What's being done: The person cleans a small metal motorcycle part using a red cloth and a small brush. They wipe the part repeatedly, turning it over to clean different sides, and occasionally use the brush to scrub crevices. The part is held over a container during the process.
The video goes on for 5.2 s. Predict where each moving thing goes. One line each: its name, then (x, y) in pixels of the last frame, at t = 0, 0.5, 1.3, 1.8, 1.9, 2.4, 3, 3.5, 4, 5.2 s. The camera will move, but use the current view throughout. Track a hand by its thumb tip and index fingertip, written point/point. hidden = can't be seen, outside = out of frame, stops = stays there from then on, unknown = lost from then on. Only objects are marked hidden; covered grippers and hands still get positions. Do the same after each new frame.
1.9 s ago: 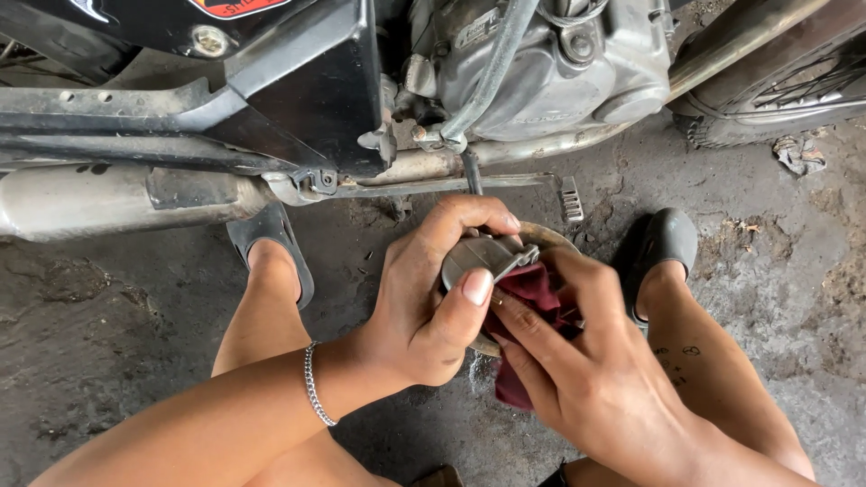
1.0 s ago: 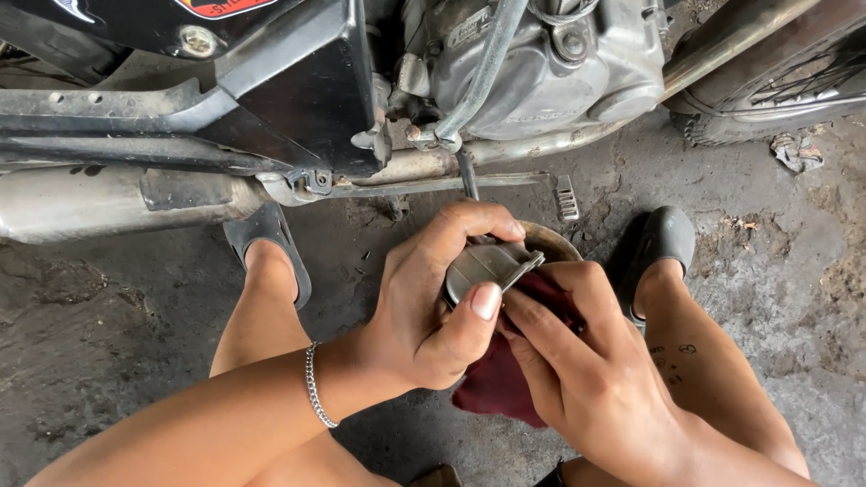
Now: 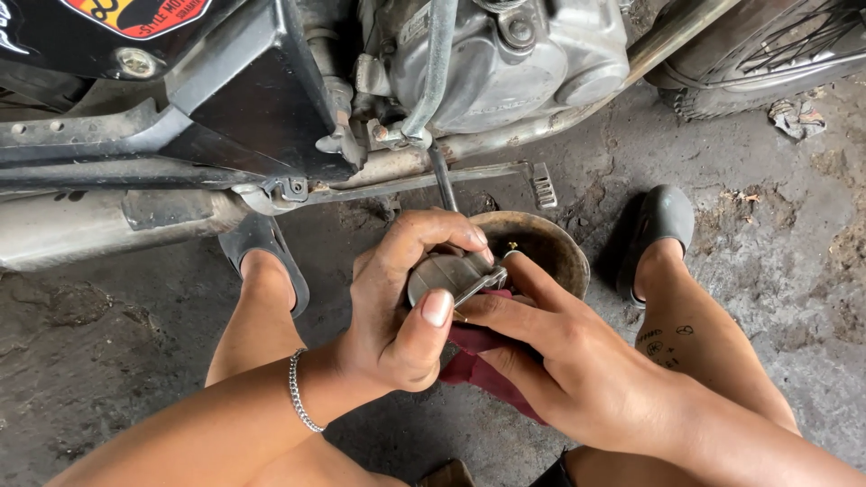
small metal carburetor float bowl: (455, 277) (452, 268) (462, 266) (489, 250) (486, 258) (471, 275) (472, 275) (473, 256) (476, 267) (489, 242)
dark red cloth: (490, 363) (512, 308) (523, 320) (499, 354) (473, 346) (521, 286) (510, 297) (524, 272) (516, 305) (473, 352)
left hand: (439, 294)/(474, 243) (437, 282)/(470, 233) (435, 215)/(482, 218) (470, 240)/(513, 231) (468, 242)/(506, 235) (468, 244)/(500, 238) (472, 240)/(501, 229) (484, 222)/(489, 229) (474, 208)/(495, 215) (479, 224)/(510, 218)
right hand: (476, 347)/(440, 316) (500, 316)/(471, 290) (534, 329)/(503, 269) (506, 298)/(481, 277) (486, 321)/(468, 283) (510, 314)/(489, 288) (529, 303)/(510, 302) (512, 303)/(493, 271) (539, 281)/(530, 243) (478, 349)/(468, 256)

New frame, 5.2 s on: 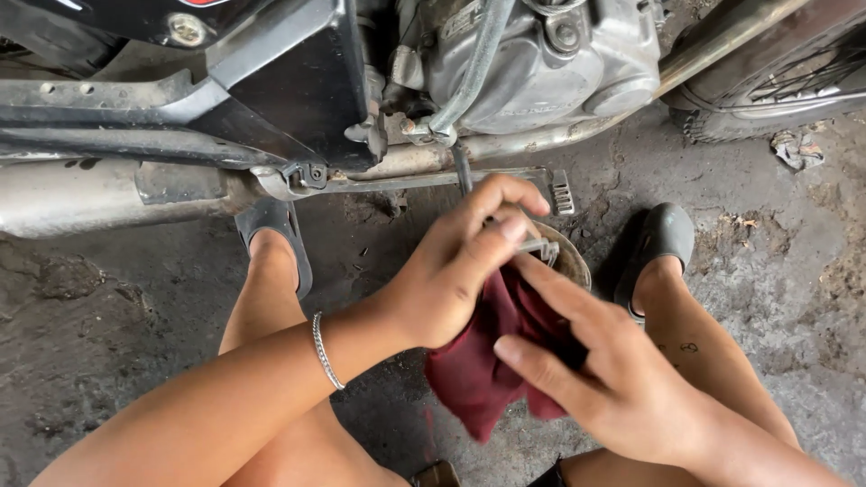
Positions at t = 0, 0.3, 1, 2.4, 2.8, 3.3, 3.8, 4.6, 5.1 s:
small metal carburetor float bowl: (521, 243) (524, 262) (473, 273) (540, 269) (517, 257) (491, 260) (477, 233) (509, 238) (520, 256)
dark red cloth: (495, 352) (497, 386) (588, 294) (525, 374) (511, 360) (532, 363) (583, 276) (597, 291) (558, 336)
left hand: (517, 224)/(541, 221) (519, 228)/(541, 220) (464, 187)/(532, 220) (523, 297)/(552, 236) (501, 264)/(527, 221) (472, 204)/(506, 212) (445, 172)/(498, 179) (519, 262)/(535, 200) (539, 304)/(554, 227)
right hand: (502, 349)/(494, 256) (499, 378)/(478, 284) (624, 326)/(594, 319) (558, 291)/(566, 278) (479, 379)/(500, 382) (559, 358)/(528, 341) (627, 265)/(617, 221) (616, 272)/(628, 256) (554, 300)/(551, 275)

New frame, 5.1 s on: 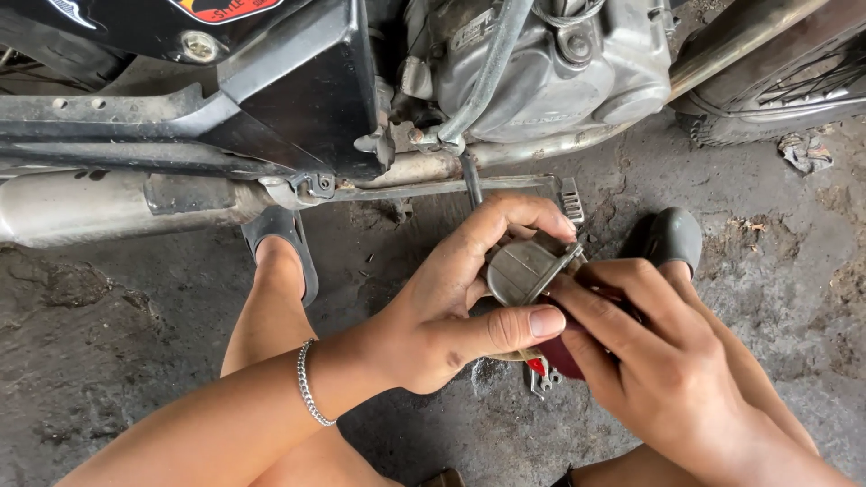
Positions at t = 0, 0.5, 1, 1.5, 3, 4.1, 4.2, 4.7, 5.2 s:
small metal carburetor float bowl: (530, 271) (539, 274) (501, 254) (504, 265) (451, 245) (421, 216) (426, 196) (355, 177) (360, 188)
dark red cloth: (568, 349) (550, 382) (619, 380) (573, 361) (646, 275) (570, 274) (530, 219) (448, 178) (452, 190)
left hand: (552, 321)/(565, 241) (547, 312)/(564, 245) (471, 252)/(529, 181) (491, 296)/(553, 187) (444, 224)/(470, 195) (406, 170)/(445, 179) (395, 152)/(433, 143) (312, 137)/(357, 131) (317, 145)/(365, 147)
right hand: (564, 312)/(561, 287) (543, 345)/(536, 334) (617, 320)/(633, 360) (557, 338)/(574, 311) (648, 233)/(638, 211) (611, 254)/(609, 230) (590, 180)/(612, 174) (497, 183)/(473, 159) (468, 221)/(476, 151)

